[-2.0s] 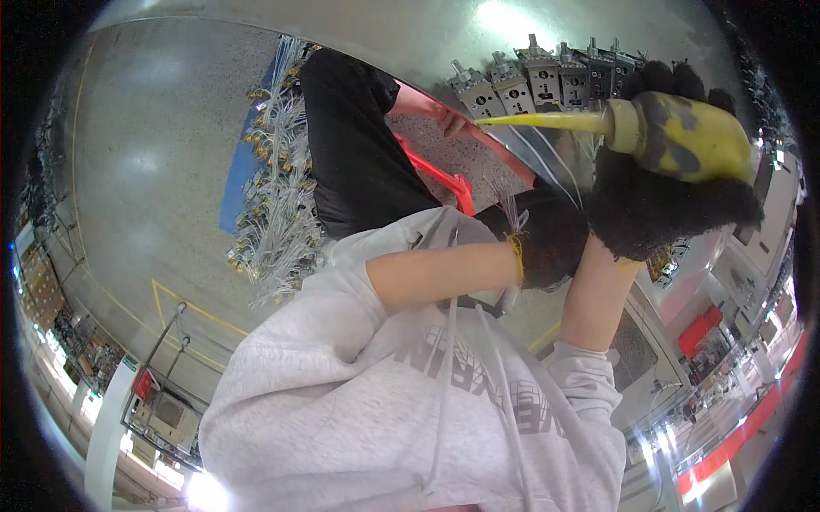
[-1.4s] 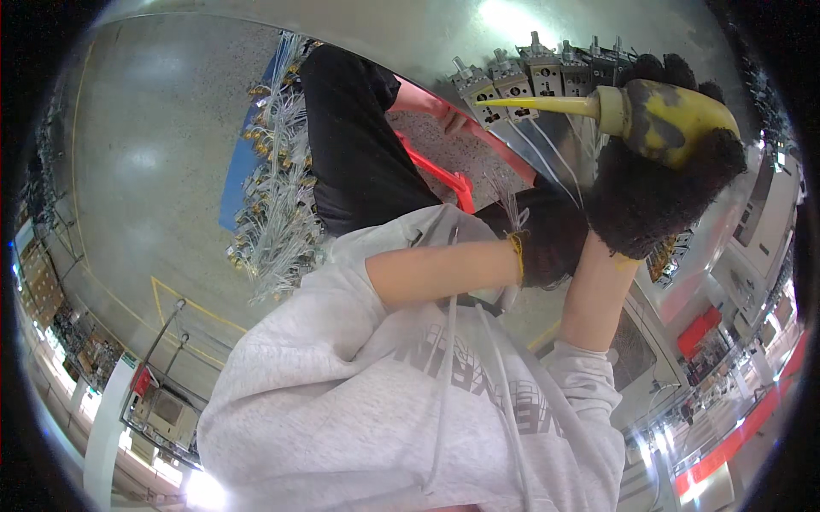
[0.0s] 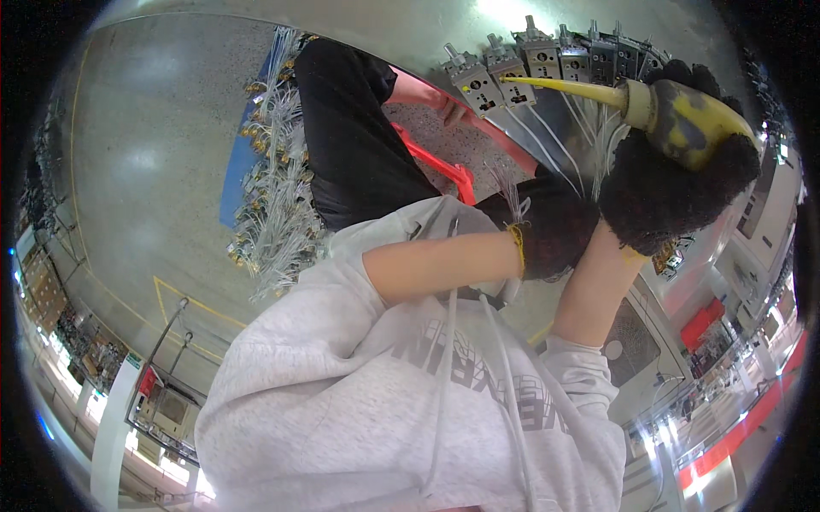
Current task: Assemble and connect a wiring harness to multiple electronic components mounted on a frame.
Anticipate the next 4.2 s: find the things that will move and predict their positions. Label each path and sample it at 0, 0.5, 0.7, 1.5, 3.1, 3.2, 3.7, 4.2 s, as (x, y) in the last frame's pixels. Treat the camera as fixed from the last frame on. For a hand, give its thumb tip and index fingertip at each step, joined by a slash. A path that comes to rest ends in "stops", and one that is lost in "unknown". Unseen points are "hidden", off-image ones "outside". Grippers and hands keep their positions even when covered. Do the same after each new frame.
yellow squeeze bottle with long nozzle: (675, 119) (691, 135) (693, 132) (710, 164) (721, 173) (721, 172) (719, 172) (716, 180)
bunch of metal components with white wires: (579, 120) (586, 122) (589, 119) (608, 124) (616, 127) (617, 127) (613, 128) (611, 132)
left hand: (592, 246)/(596, 237) (583, 249)/(586, 239) (601, 251)/(608, 239) (606, 241)/(604, 250) (608, 261)/(605, 257) (614, 256)/(610, 258) (606, 253)/(601, 254) (603, 250)/(597, 253)
right hand: (745, 162)/(722, 103) (748, 187)/(725, 116) (747, 182)/(727, 122) (760, 220)/(747, 159) (759, 227)/(750, 168) (759, 228)/(751, 170) (756, 225)/(751, 178) (754, 226)/(748, 185)

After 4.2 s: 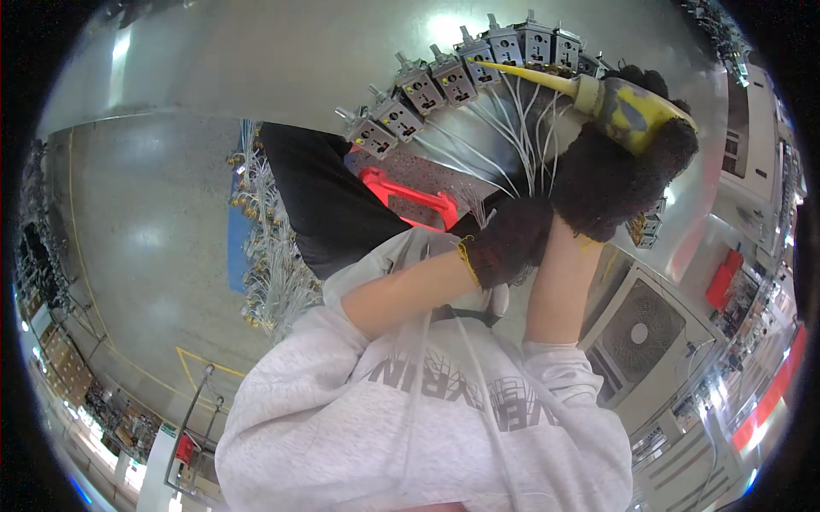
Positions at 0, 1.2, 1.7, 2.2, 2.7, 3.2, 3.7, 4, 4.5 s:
yellow squeeze bottle with long nozzle: (625, 110) (653, 127) (648, 119) (651, 131) (662, 144) (652, 139) (673, 148) (671, 144) (677, 152)
left hand: (556, 230)/(552, 236) (549, 221)/(558, 230) (540, 209)/(548, 222) (544, 216)/(550, 230) (542, 204)/(550, 222) (543, 208)/(543, 227) (546, 202)/(551, 225) stops
right hand: (685, 135)/(670, 98) (708, 171)/(691, 124) (701, 160)/(678, 113) (706, 174)/(679, 125) (709, 179)/(688, 142) (698, 173)/(676, 140) (718, 182)/(699, 146) (714, 177)/(695, 136) (720, 187)/(703, 146)

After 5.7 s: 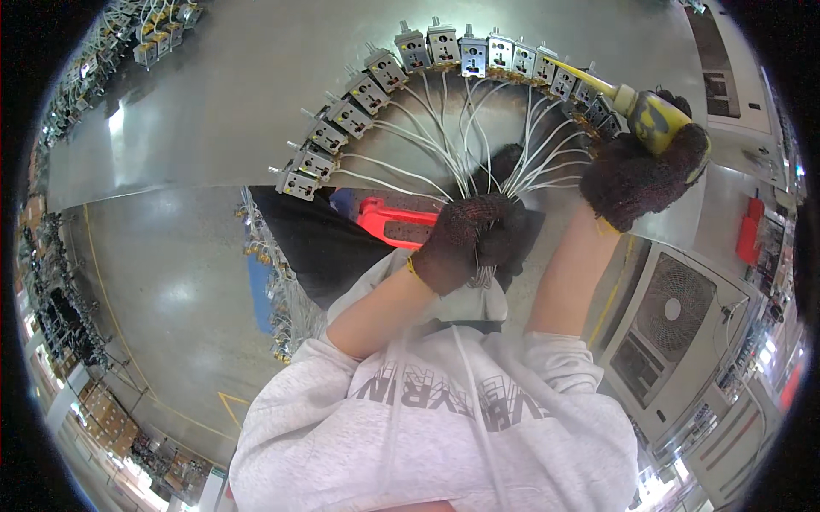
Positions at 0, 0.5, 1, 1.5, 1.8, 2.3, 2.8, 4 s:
yellow squeeze bottle with long nozzle: (651, 118) (664, 144) (665, 144) (684, 161) (683, 163) (682, 182) (687, 201) (677, 216)
bunch of metal components with white wires: (465, 114) (469, 116) (470, 115) (473, 115) (473, 114) (483, 114) stops
left hand: (501, 200)/(508, 221) (504, 207)/(512, 223) (503, 206)/(512, 167) (508, 201)/(514, 224) (507, 206)/(513, 204) (509, 204)/(508, 223) (503, 202)/(516, 209) (494, 202)/(503, 158)
right hand: (697, 137)/(675, 102) (712, 177)/(683, 128) (708, 164)/(688, 134) (728, 199)/(705, 149) (726, 201)/(703, 154) (720, 214)/(703, 170) (722, 232)/(712, 193) (711, 245)/(700, 206)

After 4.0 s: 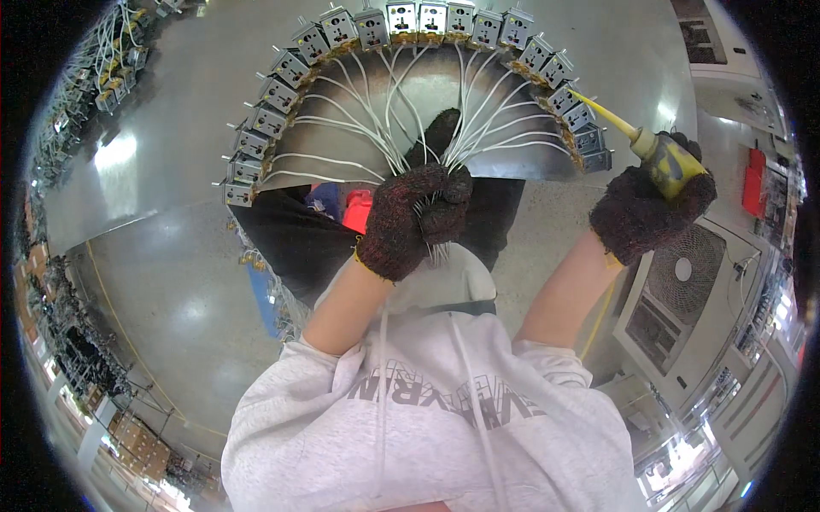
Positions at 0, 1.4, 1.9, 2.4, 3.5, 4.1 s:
yellow squeeze bottle with long nozzle: (665, 161) (673, 203) (671, 202) (673, 219) (626, 205) (639, 167)
left hand: (439, 173)/(450, 125) (431, 171)/(446, 124) (430, 172)/(446, 124) (431, 170)/(448, 121) (429, 171)/(455, 136) (437, 188)/(445, 158)
right hand: (710, 192)/(691, 147) (710, 238)/(696, 194) (708, 235)/(698, 195) (707, 256)/(693, 210) (669, 231)/(650, 167) (676, 173)/(644, 122)

